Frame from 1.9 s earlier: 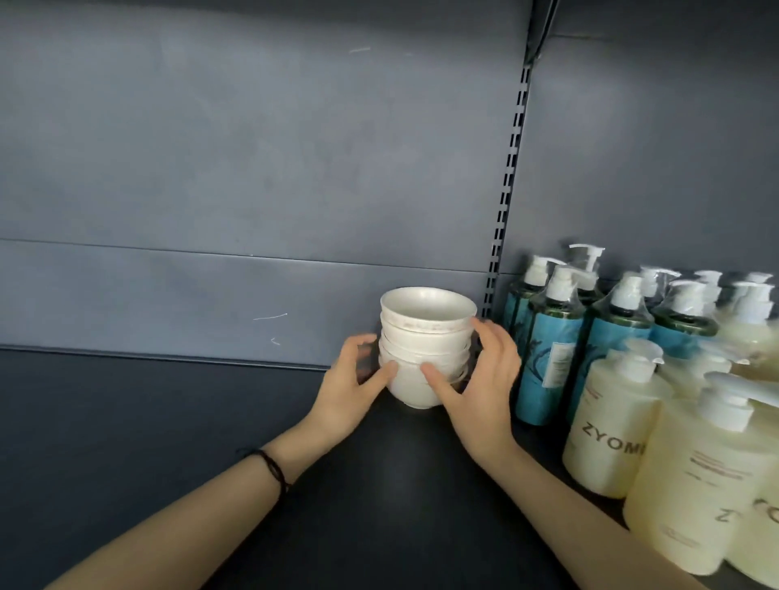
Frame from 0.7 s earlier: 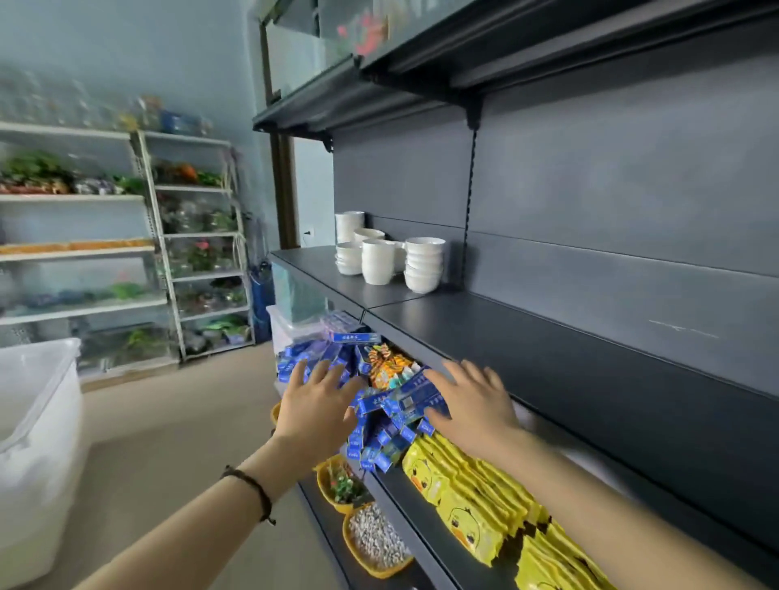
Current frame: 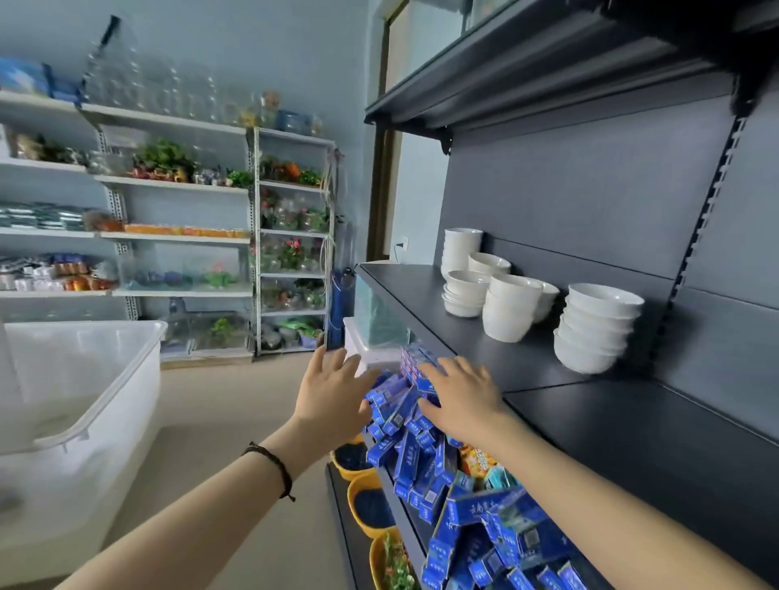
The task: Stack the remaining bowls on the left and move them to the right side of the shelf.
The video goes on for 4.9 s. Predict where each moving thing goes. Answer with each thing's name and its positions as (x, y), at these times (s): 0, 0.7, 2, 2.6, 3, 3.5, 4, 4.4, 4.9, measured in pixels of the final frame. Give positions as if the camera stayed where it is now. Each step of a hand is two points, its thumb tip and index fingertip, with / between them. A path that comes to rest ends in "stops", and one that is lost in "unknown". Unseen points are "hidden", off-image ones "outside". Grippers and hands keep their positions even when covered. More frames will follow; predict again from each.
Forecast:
tall stack of six large white bowls: (460, 252) (460, 252) (460, 252) (458, 254) (456, 257) (456, 262) (448, 257) (443, 255) (437, 245)
left hand: (360, 417)/(365, 383) (307, 319)/(313, 303) (416, 280)/(419, 278) (437, 243)/(448, 253) (437, 248)/(444, 257) (439, 247)/(455, 261) (431, 241)/(448, 248) (427, 238)/(443, 244) (421, 229)/(439, 236)
right hand: (420, 395)/(420, 358) (353, 306)/(360, 291) (437, 264)/(470, 262) (439, 255)/(475, 259) (445, 248)/(472, 256) (460, 253)/(465, 256) (450, 247)/(465, 249) (446, 243)/(461, 243) (438, 232)/(450, 231)

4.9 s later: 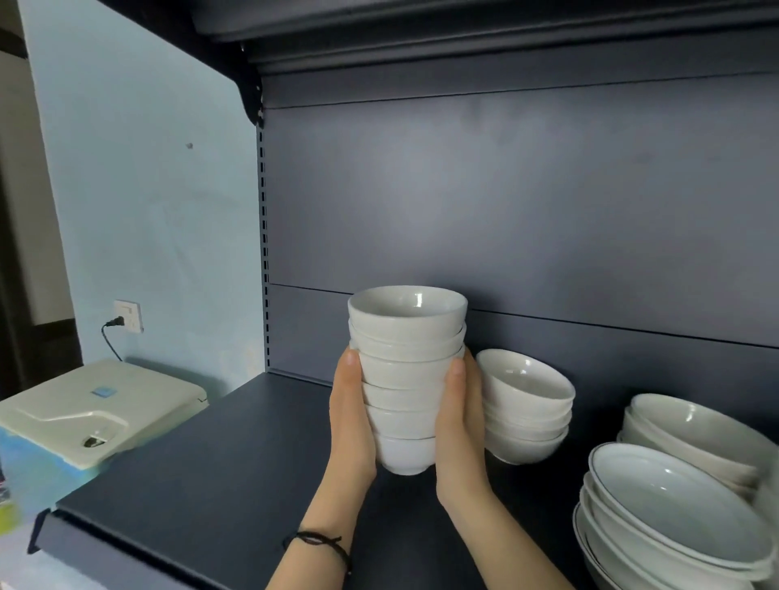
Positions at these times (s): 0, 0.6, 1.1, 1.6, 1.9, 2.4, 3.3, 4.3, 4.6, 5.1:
tall stack of six large white bowls: (407, 377) (422, 446) outside hidden hidden hidden hidden hidden hidden hidden
left hand: (354, 349)/(386, 346) (348, 382)/(403, 369) (643, 511)/(634, 463) unknown
right hand: (457, 358)/(446, 333) (513, 425)/(488, 374) outside unknown

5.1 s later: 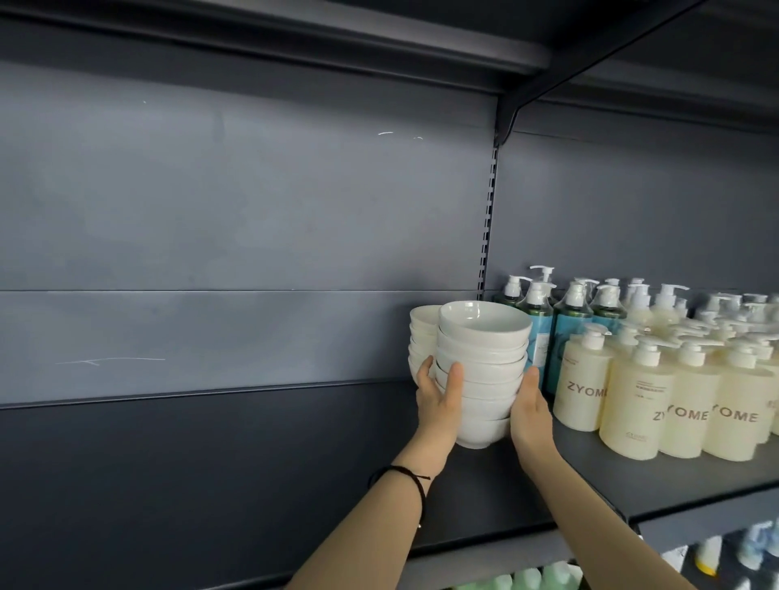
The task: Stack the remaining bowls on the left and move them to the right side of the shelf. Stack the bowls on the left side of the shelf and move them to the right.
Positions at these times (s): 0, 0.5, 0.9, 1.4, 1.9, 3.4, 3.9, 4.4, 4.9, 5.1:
left hand: (461, 359)/(434, 351) (278, 396)/(280, 391) outside unknown
right hand: (531, 362)/(513, 370) (398, 394)/(400, 419) outside unknown

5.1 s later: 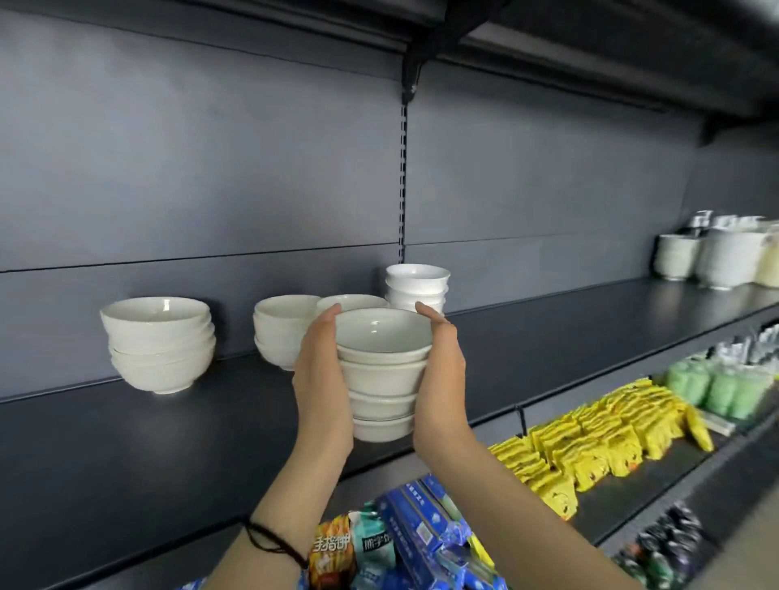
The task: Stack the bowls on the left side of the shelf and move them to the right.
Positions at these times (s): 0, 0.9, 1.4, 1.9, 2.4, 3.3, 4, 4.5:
stack of small shallow white bowls: (382, 372) outside outside outside (741, 279) (671, 270) (675, 264) (670, 263)
left hand: (339, 307)/(353, 306) outside/(775, 269) outside outside (734, 252)/(720, 254) (673, 253)/(661, 255) (680, 262)/(667, 252) (685, 277)/(662, 257)
right hand: (422, 317)/(399, 307) outside outside outside (772, 257)/(748, 254) (686, 254)/(671, 258) (682, 260)/(679, 250) (677, 262)/(675, 251)

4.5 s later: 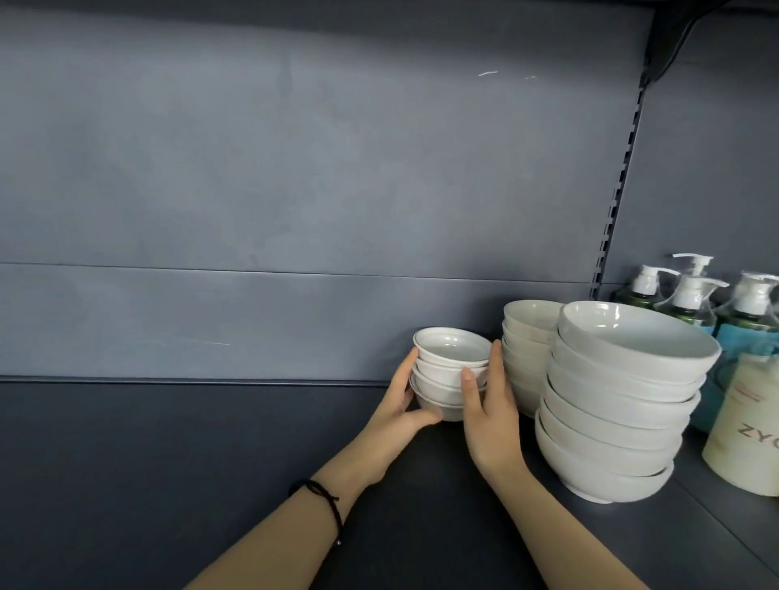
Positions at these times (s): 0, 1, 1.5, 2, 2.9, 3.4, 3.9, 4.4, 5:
stack of small shallow white bowls: (449, 371) hidden hidden hidden hidden hidden hidden (439, 358) (439, 358)
left hand: (443, 419)/(427, 352) outside outside outside outside outside outside outside unknown
right hand: (464, 371)/(494, 342) outside outside outside outside outside outside outside unknown

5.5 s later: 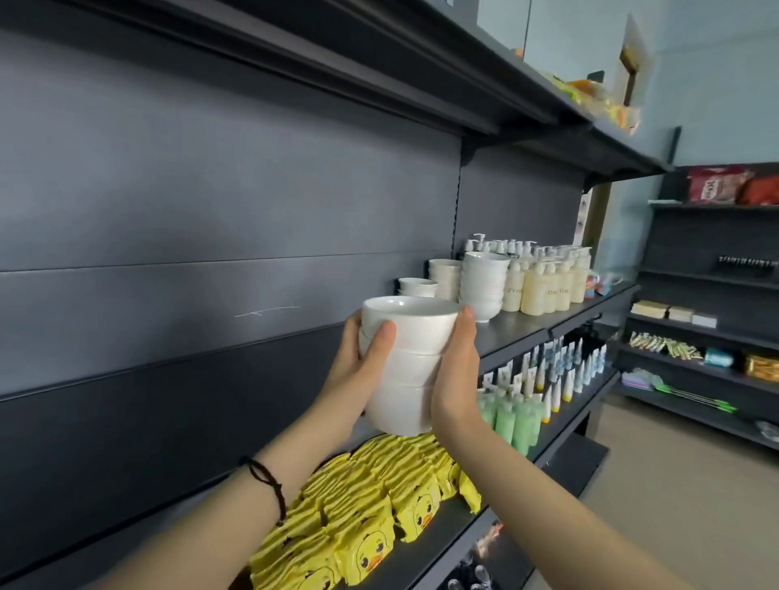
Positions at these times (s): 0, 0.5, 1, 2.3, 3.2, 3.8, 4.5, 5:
stack of three deep white bowls: (408, 364) (417, 315) (446, 316) (454, 299) hidden hidden hidden hidden
left hand: (388, 324)/(387, 303) (412, 284)/(412, 282) (447, 289)/(442, 285) (470, 282)/(440, 272) (303, 382)/(263, 394) outside outside outside
right hand: (463, 306)/(417, 315) (455, 278)/(425, 283) (476, 285)/(452, 287) (470, 286)/(466, 275) (324, 360)/(323, 345) outside outside outside

